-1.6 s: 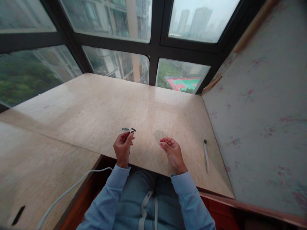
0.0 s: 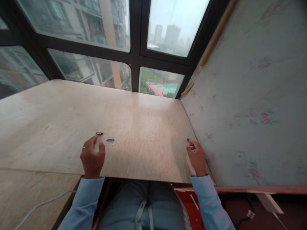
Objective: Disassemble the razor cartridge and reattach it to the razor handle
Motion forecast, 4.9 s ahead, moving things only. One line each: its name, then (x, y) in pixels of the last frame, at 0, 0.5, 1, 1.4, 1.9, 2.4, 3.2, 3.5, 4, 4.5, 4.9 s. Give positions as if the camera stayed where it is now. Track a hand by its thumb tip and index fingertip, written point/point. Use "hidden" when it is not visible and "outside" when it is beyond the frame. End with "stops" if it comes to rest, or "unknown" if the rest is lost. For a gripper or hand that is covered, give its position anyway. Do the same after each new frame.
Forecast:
white toothbrush: (189, 143) (180, 159) (120, 152) (94, 150) (90, 150) (97, 149) stops
left hand: (101, 143)/(98, 136) (144, 160)/(146, 155) (122, 159)/(127, 160) (95, 159)/(97, 156) (94, 157)/(94, 155) (96, 156)/(94, 154) (115, 156)/(112, 170) (144, 147)/(136, 157) (141, 146)/(136, 157) (139, 146)/(137, 157) (111, 147)/(108, 155)
right hand: (187, 146)/(186, 143) (178, 154)/(178, 155) (125, 149)/(126, 150) (104, 140)/(107, 138) (117, 136)/(118, 133) (145, 140)/(146, 139) (175, 148)/(184, 156) (184, 152)/(191, 162) (186, 151)/(192, 161) (183, 153)/(189, 162) (182, 154)/(188, 163)

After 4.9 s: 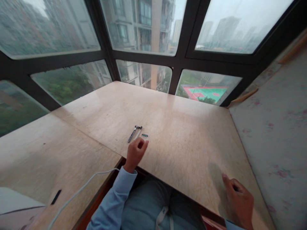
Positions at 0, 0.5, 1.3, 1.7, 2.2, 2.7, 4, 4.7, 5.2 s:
black and silver razor handle: (132, 134) (134, 133) (149, 134) (171, 139) (170, 138) (166, 138) (166, 141) (163, 141) (178, 152)
black razor cartridge: (138, 127) (138, 127) (151, 130) (173, 135) (172, 135) (167, 132) (168, 133) (167, 134) (182, 143)
white toothbrush: (138, 135) (138, 135) (152, 137) (177, 144) (175, 150) stops
green cartridge in clear cover: (145, 136) (145, 136) (156, 139) (178, 144) (183, 147) (184, 146) stops
left hand: (147, 141)/(144, 147) (137, 134)/(133, 131) (153, 138)/(153, 134) (177, 145)/(177, 141) (173, 144)/(173, 141) (175, 147)/(175, 143) (169, 145)/(167, 142) (163, 144)/(163, 140) (179, 159)/(178, 153)
right hand: (224, 177)/(232, 193) (223, 176)/(231, 192) (223, 175)/(231, 190) (224, 175)/(231, 190) (196, 161)/(198, 161) (181, 150)/(183, 140) (186, 152)/(187, 141) (190, 155)/(191, 147) (180, 163)/(179, 160)

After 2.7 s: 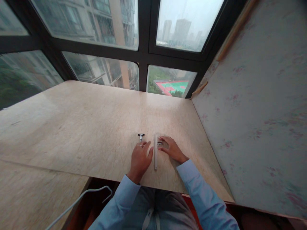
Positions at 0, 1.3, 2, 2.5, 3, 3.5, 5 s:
black and silver razor handle: (141, 141) (142, 144) (139, 144) (154, 153) (168, 165) (166, 156) (168, 165)
black razor cartridge: (141, 134) (142, 135) (142, 136) (156, 142) (167, 147) (165, 144) (175, 156)
left hand: (152, 148)/(151, 143) (144, 147)/(143, 144) (140, 148)/(139, 143) (155, 159)/(154, 154) (167, 165)/(168, 161) (168, 155)/(170, 157) (166, 158)/(170, 162)
right hand: (158, 148)/(158, 138) (162, 149)/(162, 137) (166, 151)/(166, 143) (158, 163)/(156, 159) (175, 163)/(172, 159) (177, 163)/(173, 160) (177, 160)/(173, 150)

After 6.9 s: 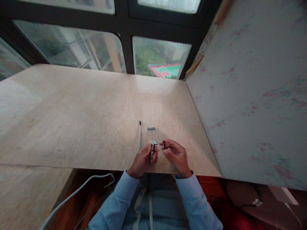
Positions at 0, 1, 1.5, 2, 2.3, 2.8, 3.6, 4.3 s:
black and silver razor handle: (153, 152) (171, 134) (169, 131) (168, 137) stops
black razor cartridge: (165, 145) (182, 153) (181, 153) (179, 152) (177, 150) (160, 149) (166, 154) (160, 153)
left hand: (151, 144)/(158, 151) (176, 135)/(174, 135) (171, 131)/(167, 132) (173, 130)/(165, 128) (167, 137)/(164, 138) (154, 148)/(161, 145) (164, 160)/(164, 148) (161, 156)/(161, 151)
right hand: (163, 151)/(164, 142) (182, 157)/(180, 151) (180, 158)/(179, 150) (178, 157)/(177, 149) (176, 155)/(177, 148) (156, 154)/(160, 147) (172, 154)/(162, 152) (168, 152)/(158, 152)

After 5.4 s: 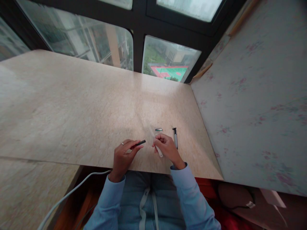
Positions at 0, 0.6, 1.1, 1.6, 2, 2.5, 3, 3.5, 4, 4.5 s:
black razor cartridge: (141, 143) (162, 142) (162, 143) (165, 142) (165, 143) (166, 145) (165, 148) (165, 150) (162, 147) (161, 144)
white toothbrush: (156, 144) (174, 148) (174, 154) (178, 153) (177, 154) (184, 147) (178, 147) (176, 150) (183, 151) (168, 159)
left hand: (142, 145)/(142, 142) (163, 143)/(163, 141) (165, 144)/(165, 143) (165, 144)/(165, 143) (165, 145)/(165, 144) (166, 147)/(167, 145) (163, 148)/(165, 145) (161, 148)/(170, 150) (157, 143)/(166, 149) (155, 138)/(165, 148)
right hand: (154, 140)/(155, 143) (178, 152)/(167, 155) (178, 154)/(171, 162) (180, 154)/(175, 164) (180, 154)/(176, 166) (175, 152)/(174, 146) (169, 150)/(166, 146) (168, 152)/(165, 147) (179, 155)/(172, 147) (173, 160)/(163, 172)

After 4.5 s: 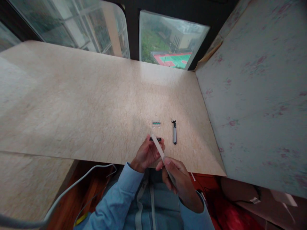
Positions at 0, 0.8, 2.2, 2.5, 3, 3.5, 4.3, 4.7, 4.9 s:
white toothbrush: (162, 155) (166, 152) (166, 156) (168, 159) (167, 160) (167, 159) (173, 159) (174, 160) (170, 161)
left hand: (149, 132)/(161, 143) (150, 131)/(160, 140) (149, 136)/(158, 140) (148, 138)/(159, 141) (151, 139)/(159, 143) stops
right hand: (167, 157)/(157, 169) (169, 155)/(162, 165) (170, 161)/(164, 173) (172, 164)/(165, 177) (171, 164)/(164, 178) (171, 164)/(163, 176) (177, 162)/(167, 174) (177, 164)/(168, 176) (174, 165)/(166, 177)

